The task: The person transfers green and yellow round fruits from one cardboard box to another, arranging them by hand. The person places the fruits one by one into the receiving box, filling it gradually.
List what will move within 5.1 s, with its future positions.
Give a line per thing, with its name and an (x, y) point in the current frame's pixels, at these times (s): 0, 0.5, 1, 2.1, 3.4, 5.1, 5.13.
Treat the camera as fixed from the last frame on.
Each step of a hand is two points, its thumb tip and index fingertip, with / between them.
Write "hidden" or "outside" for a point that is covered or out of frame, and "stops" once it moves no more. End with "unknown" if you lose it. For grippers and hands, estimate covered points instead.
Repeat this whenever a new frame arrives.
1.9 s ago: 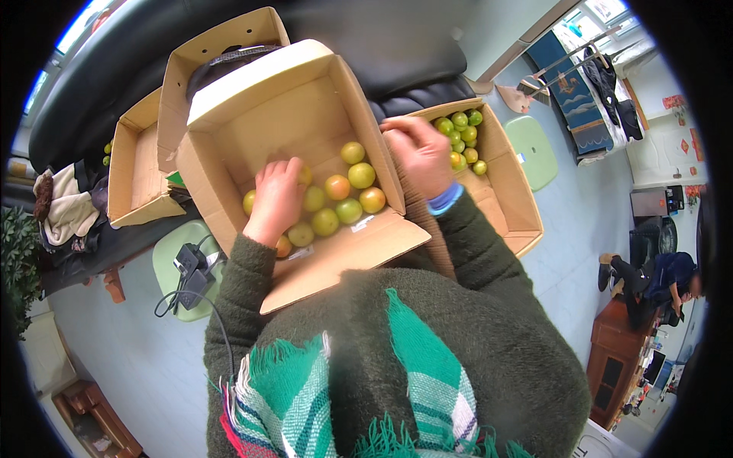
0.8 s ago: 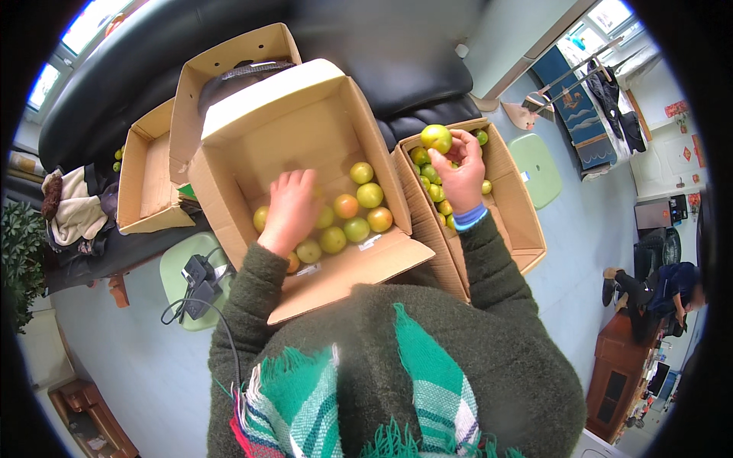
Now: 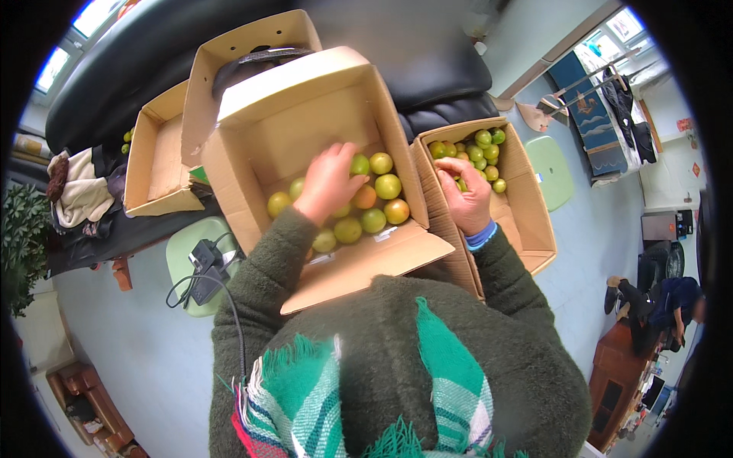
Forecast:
green tomato: hidden hidden (482, 137) hidden (268, 182) stops
green tomato: hidden hidden hidden hidden (333, 150) (289, 168) (289, 168)
left hand: (362, 178)/(354, 154) (356, 183)/(348, 153) (361, 217)/(359, 204) (272, 186)/(271, 167) (336, 220)/(332, 214) (344, 216)/(348, 198) (349, 217)/(353, 198)
right hand: (441, 174)/(441, 161) (475, 194)/(482, 187) (473, 142)/(490, 137) (462, 177)/(465, 167) (340, 164)/(335, 135) (479, 156)/(498, 137) (477, 161)/(495, 137)

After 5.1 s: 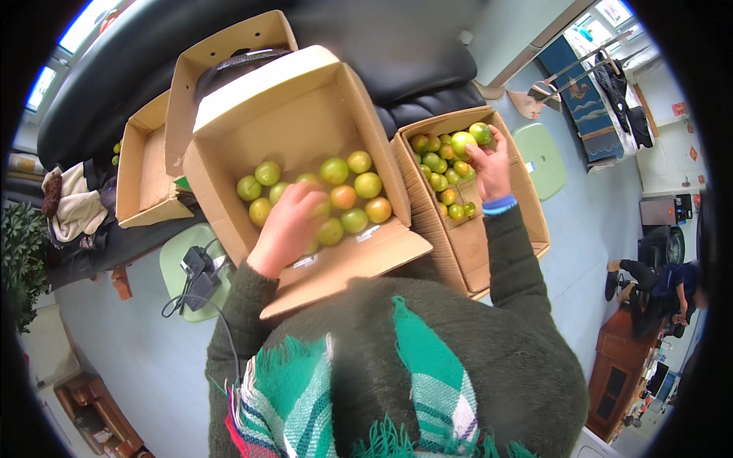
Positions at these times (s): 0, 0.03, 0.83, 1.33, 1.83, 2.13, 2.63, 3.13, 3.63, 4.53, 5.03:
large yellow-green tomato: (463, 143) (457, 146) (304, 160) (300, 160) (300, 161) (300, 160) (292, 162) stops
green tomato with dark top: (480, 134) (475, 133) (366, 159) (334, 146) (324, 149) stops
small orange tomato: hidden hidden hidden hidden hidden hidden hidden hidden (465, 139) (344, 148) (344, 148)
orange-yellow tomato: hidden hidden hidden hidden hidden hidden hidden hidden (453, 134) (396, 128) (347, 127)
left hand: (325, 217)/(327, 200) (329, 218)/(332, 199) (304, 174)/(304, 143) (294, 176)/(301, 149) (302, 174)/(303, 148) (300, 175)/(300, 147) (322, 187)/(327, 165) (337, 227)/(341, 221) (330, 224)/(338, 212) (329, 199)/(332, 187) (326, 201)/(329, 185)
right hand: (465, 147)/(484, 127) (462, 153)/(481, 127) (365, 171)/(371, 143) (337, 159)/(331, 127) (324, 159)/(320, 140) (320, 163)/(320, 144) (430, 151)/(429, 141) (450, 163)/(454, 141) (448, 142)/(457, 125) (342, 117)/(338, 111) (396, 100)/(388, 93)

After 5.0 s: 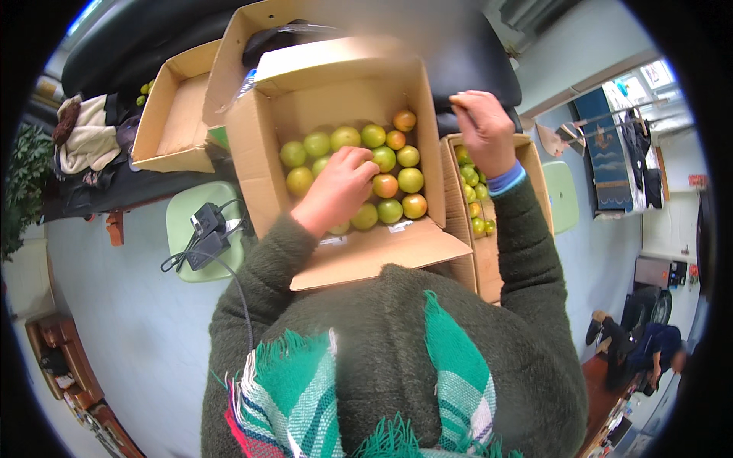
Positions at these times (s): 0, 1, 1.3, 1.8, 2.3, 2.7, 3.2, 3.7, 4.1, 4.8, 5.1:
yellow-green tomato: hidden (492, 206) (419, 171) (346, 160) (359, 115) stops
yellow tomato: hidden hidden hidden hidden hidden hidden (471, 209) (477, 206) (461, 176) (334, 114) (329, 117)
left hand: (367, 185)/(375, 171) (369, 193)/(356, 191) (393, 196)/(406, 156) (356, 172)/(347, 140) (360, 128)/(357, 104) (360, 127)/(357, 105) (369, 122)/(372, 102) (381, 121)/(381, 108) (430, 192)/(455, 165) (333, 123)/(331, 103) (331, 125)/(329, 104)
right hand: (459, 108)/(456, 100) (481, 210)/(497, 199) (412, 189)/(418, 153) (390, 129)/(393, 102) (389, 122)/(379, 105) (463, 135)/(458, 125) (478, 207)/(484, 199) (472, 206)/(482, 202) (461, 190)/(472, 159) (453, 191)/(454, 177) (478, 195)/(482, 189)

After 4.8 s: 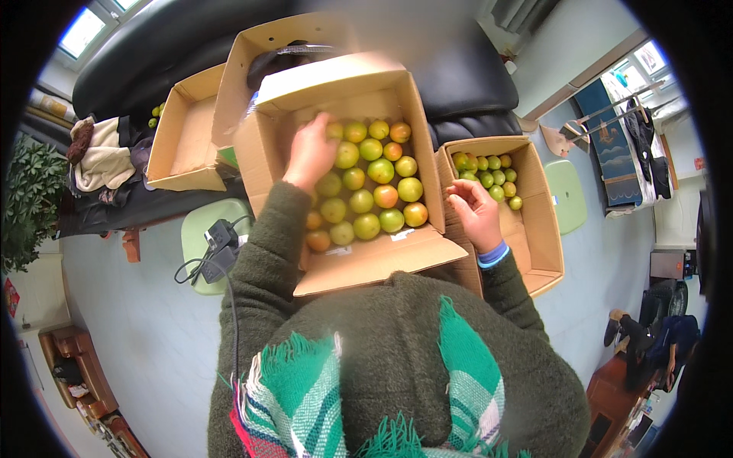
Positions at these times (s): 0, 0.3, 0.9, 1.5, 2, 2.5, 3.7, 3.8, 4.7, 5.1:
green tomato: hidden hidden hidden hidden hidden (409, 176) hidden hidden (288, 148) (288, 148)
orange-green tomato: hidden hidden hidden hidden (473, 180) (425, 150) (315, 135) (311, 139) stops
left hand: (334, 139)/(331, 120) (332, 141)/(329, 121) (335, 138)/(331, 122) (332, 139)/(329, 120) (337, 146)/(334, 128) (414, 195)/(411, 157) (289, 152)/(297, 142) (284, 155)/(295, 143) (362, 195)/(367, 185) (369, 209)/(371, 199)
right hand: (453, 197)/(454, 184) (482, 200)/(485, 194) (470, 210)/(477, 207) (463, 200)/(463, 176) (470, 190)/(479, 168) (418, 171)/(423, 137) (322, 144)/(314, 126) (321, 146)/(314, 130) (483, 218)/(490, 207) (465, 222)/(461, 217)

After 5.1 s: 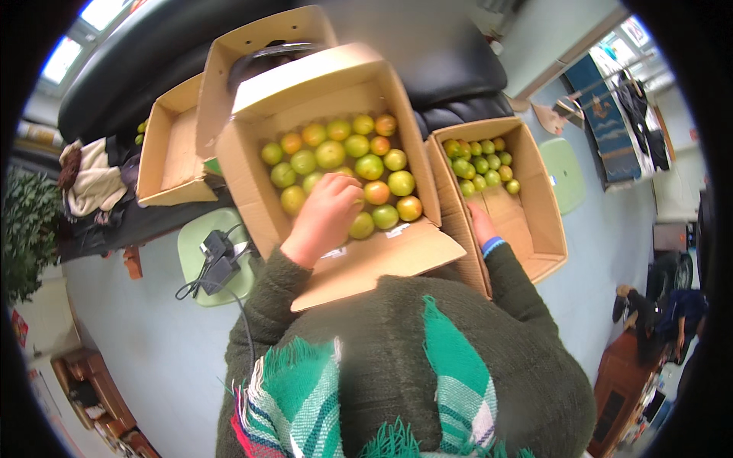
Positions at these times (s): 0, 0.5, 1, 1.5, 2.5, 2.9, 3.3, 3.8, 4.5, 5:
yellow-orange tomato: hidden hidden (425, 154) (392, 118) (375, 104) stops
green tomato: hidden (480, 201) (419, 189) (362, 182) (350, 150) (348, 102) stops
yellow tomato: hidden hidden hidden hidden hidden hidden hidden (508, 183) (504, 178) (415, 165)
left hand: (360, 207)/(361, 198) (359, 216)/(365, 205) (401, 217)/(404, 178) (364, 201)/(352, 169) (348, 189)/(333, 158) (355, 200)/(353, 182) (345, 189)/(326, 194) (334, 184)/(309, 206) (350, 199)/(328, 207) (370, 189)/(368, 168)
right hand: (463, 210)/(458, 204) (473, 208)/(483, 196) (426, 166)/(427, 140) (399, 134)/(393, 102) (353, 166)/(347, 137) (361, 116)/(349, 106) (388, 137)/(392, 133) (503, 186)/(511, 173) (499, 186)/(511, 174) (425, 184)/(422, 154)

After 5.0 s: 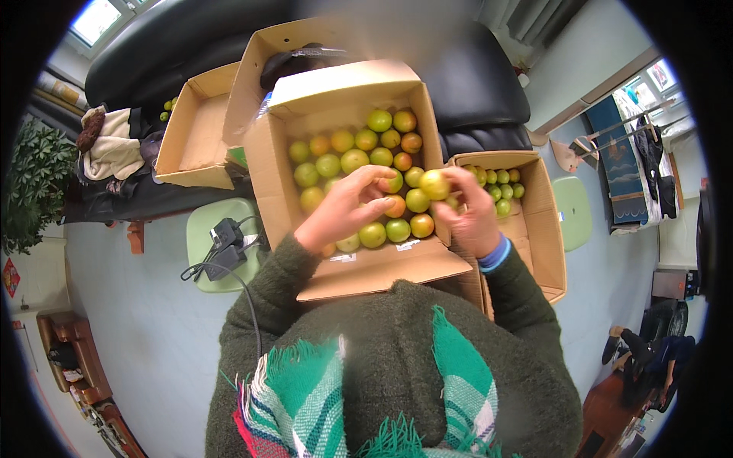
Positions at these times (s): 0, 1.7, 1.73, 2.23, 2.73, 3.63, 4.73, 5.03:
yellow tomato: (434, 184) (334, 121) stops
yellow-green tomato: (454, 202) (355, 121) stops
red-orange tomato: hidden hidden hidden hidden hidden (403, 174) (301, 123) (300, 130)
yellow-green tomato: hidden hidden hidden hidden hidden (425, 182) (395, 180) (388, 192)
left hand: (389, 201)/(390, 180) (331, 131)/(330, 113) (329, 130)/(328, 112) (328, 132)/(325, 116) (367, 178)/(367, 167) (399, 198)/(406, 160) (309, 138)/(312, 124) (386, 202)/(406, 178)
right hand: (441, 204)/(443, 175) (381, 138)/(379, 127) (389, 143)/(386, 132) (503, 199)/(509, 191) (464, 183)/(478, 167) (434, 196)/(421, 163) (398, 192)/(391, 169) (396, 188)/(391, 174)

